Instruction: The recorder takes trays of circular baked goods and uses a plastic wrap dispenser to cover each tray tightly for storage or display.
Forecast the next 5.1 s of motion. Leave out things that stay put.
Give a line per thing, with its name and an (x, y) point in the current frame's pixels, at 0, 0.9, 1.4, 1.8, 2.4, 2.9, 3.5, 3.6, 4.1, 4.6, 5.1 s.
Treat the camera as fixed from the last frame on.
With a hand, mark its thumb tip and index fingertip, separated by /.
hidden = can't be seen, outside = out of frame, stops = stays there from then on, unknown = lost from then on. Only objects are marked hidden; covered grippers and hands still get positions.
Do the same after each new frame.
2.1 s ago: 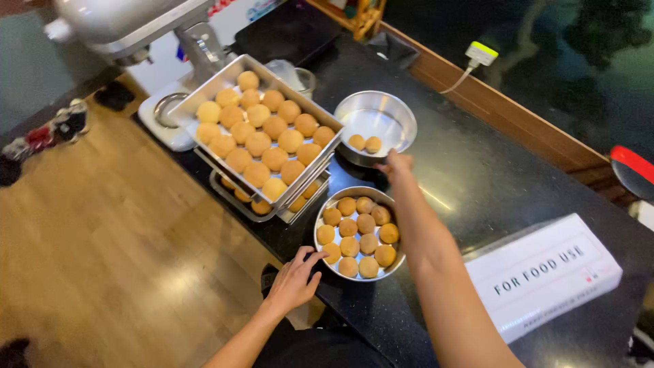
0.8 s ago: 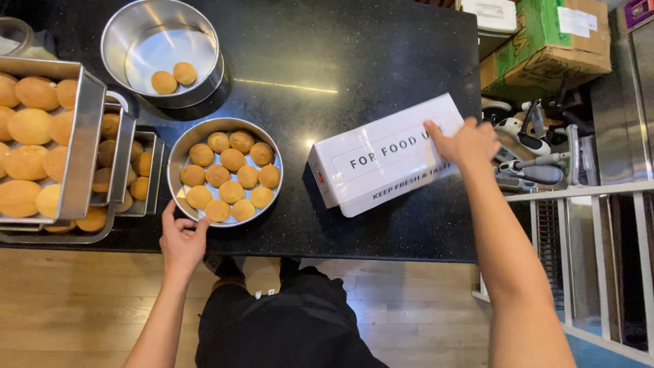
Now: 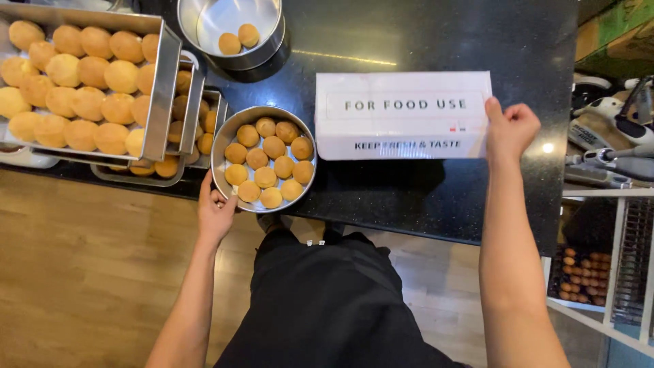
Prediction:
round metal pan full of buns: (264, 159) (352, 162) (343, 165) (343, 165) (344, 164) (321, 165) stops
white plastic wrap dispenser box: (403, 116) (352, 74) (349, 80) (354, 78) (347, 79) (334, 74) stops
sheet of clear plastic wrap: hidden hidden hidden hidden hidden hidden (335, 88) (338, 86) (349, 61) (326, 8) (324, 173)
left hand: (236, 197)/(211, 170) (305, 182)/(291, 144) (297, 88)/(278, 83) (302, 83)/(290, 87) (293, 80)/(277, 83) (285, 78)/(272, 80) (284, 77)/(274, 78) (285, 75)/(279, 67) (282, 30)/(290, 43) outside/(198, 9) (255, 217)/(256, 225)
right hand: (492, 101)/(502, 121) outside (404, 99)/(418, 88) (410, 100)/(426, 100) (390, 155)/(400, 158) (396, 118)/(413, 109) (396, 87)/(407, 102) (397, 88)/(409, 102) (421, 64)/(422, 75) outside/(485, 20) (376, 229)/(375, 234)

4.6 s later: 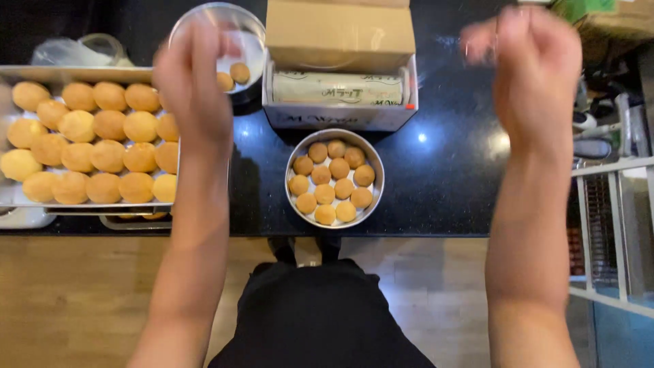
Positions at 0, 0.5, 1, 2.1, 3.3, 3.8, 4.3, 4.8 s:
sheet of clear plastic wrap: (353, 61) (334, 197) (331, 187) (328, 183) (327, 188) (339, 184) (330, 184) (330, 184)
left hand: (214, 38)/(232, 72) (275, 251)/(276, 258) (281, 210)/(284, 222) (275, 199)/(277, 201) (385, 136)/(386, 124) (354, 131)/(362, 127) (265, 159)/(256, 152) (285, 166)/(282, 168)
right hand: (495, 37)/(482, 58) (393, 242)/(392, 246) (378, 213)/(377, 220) (382, 189)/(375, 192) (387, 151)/(388, 148) (392, 167)/(397, 169) (380, 203)/(382, 211) (351, 226)/(348, 233)

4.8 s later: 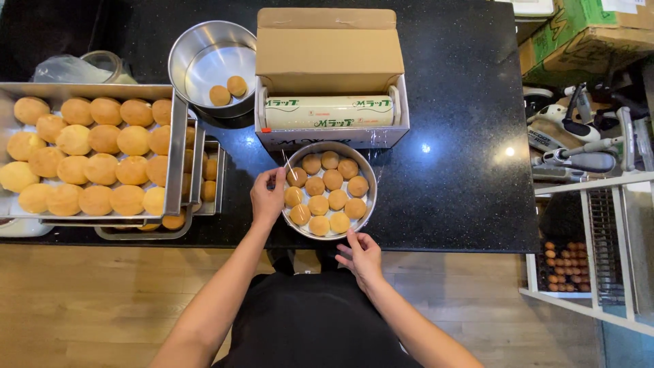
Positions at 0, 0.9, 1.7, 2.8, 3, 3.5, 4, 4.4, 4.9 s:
round metal pan full of buns: (328, 191) (327, 195) (330, 197) (330, 214) stops
sheet of clear plastic wrap: (328, 188) (327, 192) (327, 194) (330, 211) stops
left hand: (282, 170)/(280, 172) (277, 159)/(283, 159) (297, 166)/(290, 151) (318, 164)/(323, 159) (307, 164)/(313, 160) (273, 182)/(280, 198) (280, 181)/(281, 186) (282, 187)/(280, 188) (272, 208)/(281, 193)
right hand: (350, 231)/(347, 238) (351, 237)/(350, 245) (356, 243)/(354, 250) (363, 250)/(362, 256) (364, 244)/(362, 251) (350, 154)/(355, 173) (344, 161)/(347, 168) (349, 174)/(342, 167) (369, 193)/(362, 177)

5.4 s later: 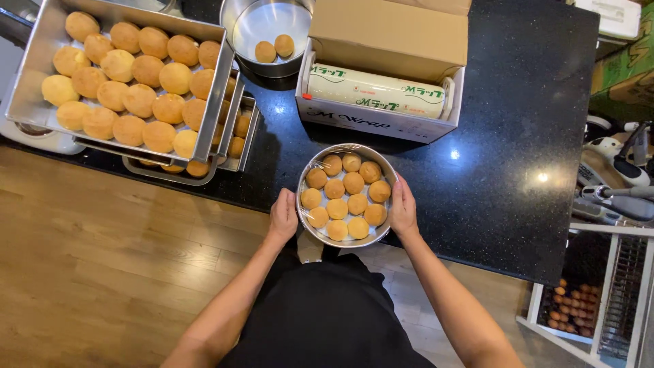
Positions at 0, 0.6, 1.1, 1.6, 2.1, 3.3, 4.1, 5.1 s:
round metal pan full of buns: (348, 195) (346, 196) (349, 195) (348, 194) (351, 191) (342, 202) stops
left hand: (292, 193)/(293, 199) (290, 202)/(292, 204) (300, 224)/(299, 226) (301, 221)/(307, 225) (304, 220)/(307, 225) (291, 177)/(298, 178) (299, 173)/(306, 171) (306, 162)/(311, 160)
right hand: (397, 184)/(389, 171) (409, 208)/(396, 197) (394, 229)/(382, 229) (391, 229)/(380, 234) (368, 218)/(401, 215) (348, 222)/(388, 192) (297, 232)/(323, 164) (288, 226)/(318, 154)

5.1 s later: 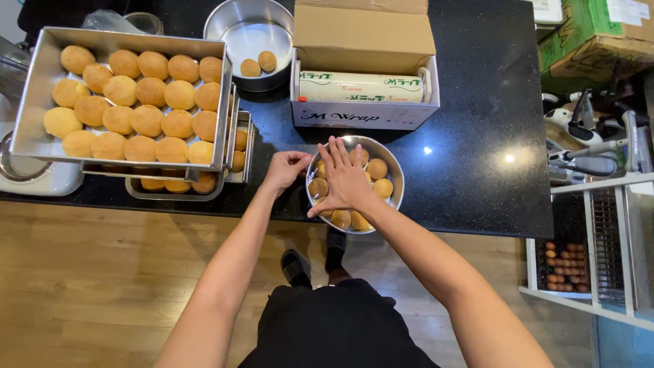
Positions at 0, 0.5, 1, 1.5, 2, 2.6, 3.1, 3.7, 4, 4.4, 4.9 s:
left hand: (309, 158)/(313, 157) (302, 178)/(308, 167) (304, 184)/(305, 176) (302, 183)/(302, 178) (304, 179)/(301, 180) (301, 174)/(305, 183) (301, 173)/(300, 179) (298, 174)/(305, 189) (300, 175)/(305, 193) (303, 175)/(304, 187) (306, 190)/(309, 196)
right hand: (309, 217)/(324, 144) (309, 218)/(324, 144) (310, 220)/(319, 146) (309, 221)/(317, 148) (309, 221)/(317, 149) (312, 222)/(317, 150) (312, 222)/(317, 151) (328, 245)/(351, 186) (329, 241)/(354, 186) (329, 242)/(355, 187) (391, 152)/(398, 147)

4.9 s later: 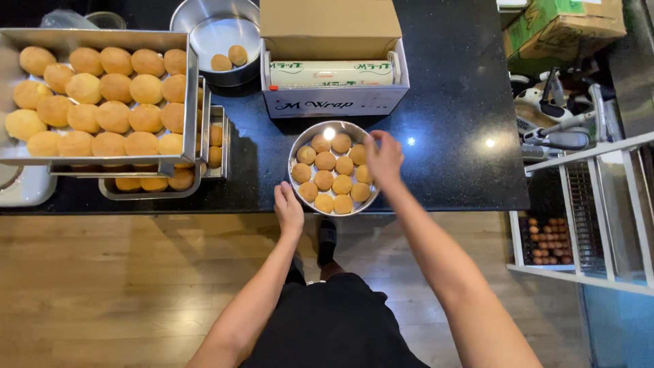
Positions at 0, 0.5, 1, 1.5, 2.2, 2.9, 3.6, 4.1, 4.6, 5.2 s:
round metal pan full of buns: (335, 169) (334, 170) (333, 172) (328, 170) (321, 167) (320, 170) (322, 170) (320, 174) (321, 171) (316, 170)
sheet of clear plastic wrap: (335, 169) (334, 170) (333, 172) (328, 170) (321, 167) (320, 170) (322, 170) (320, 174) (321, 171) (316, 170)
left hand: (285, 183)/(289, 189) (287, 190)/(292, 198) (285, 192)/(288, 201) (275, 175)/(278, 183) (269, 157)/(268, 168) (269, 158)/(268, 170) (270, 159)/(269, 170) (270, 166)/(275, 175) (270, 172)/(275, 158) (281, 205)/(270, 180)
right hand: (365, 140)/(372, 135) (355, 123)/(352, 130) (352, 126)/(354, 134) (361, 134)/(355, 138) (368, 149)/(365, 153) (369, 151)/(362, 147) (366, 141)/(362, 146) (358, 147)/(356, 151) (375, 169)/(367, 159) (362, 173)/(360, 179)

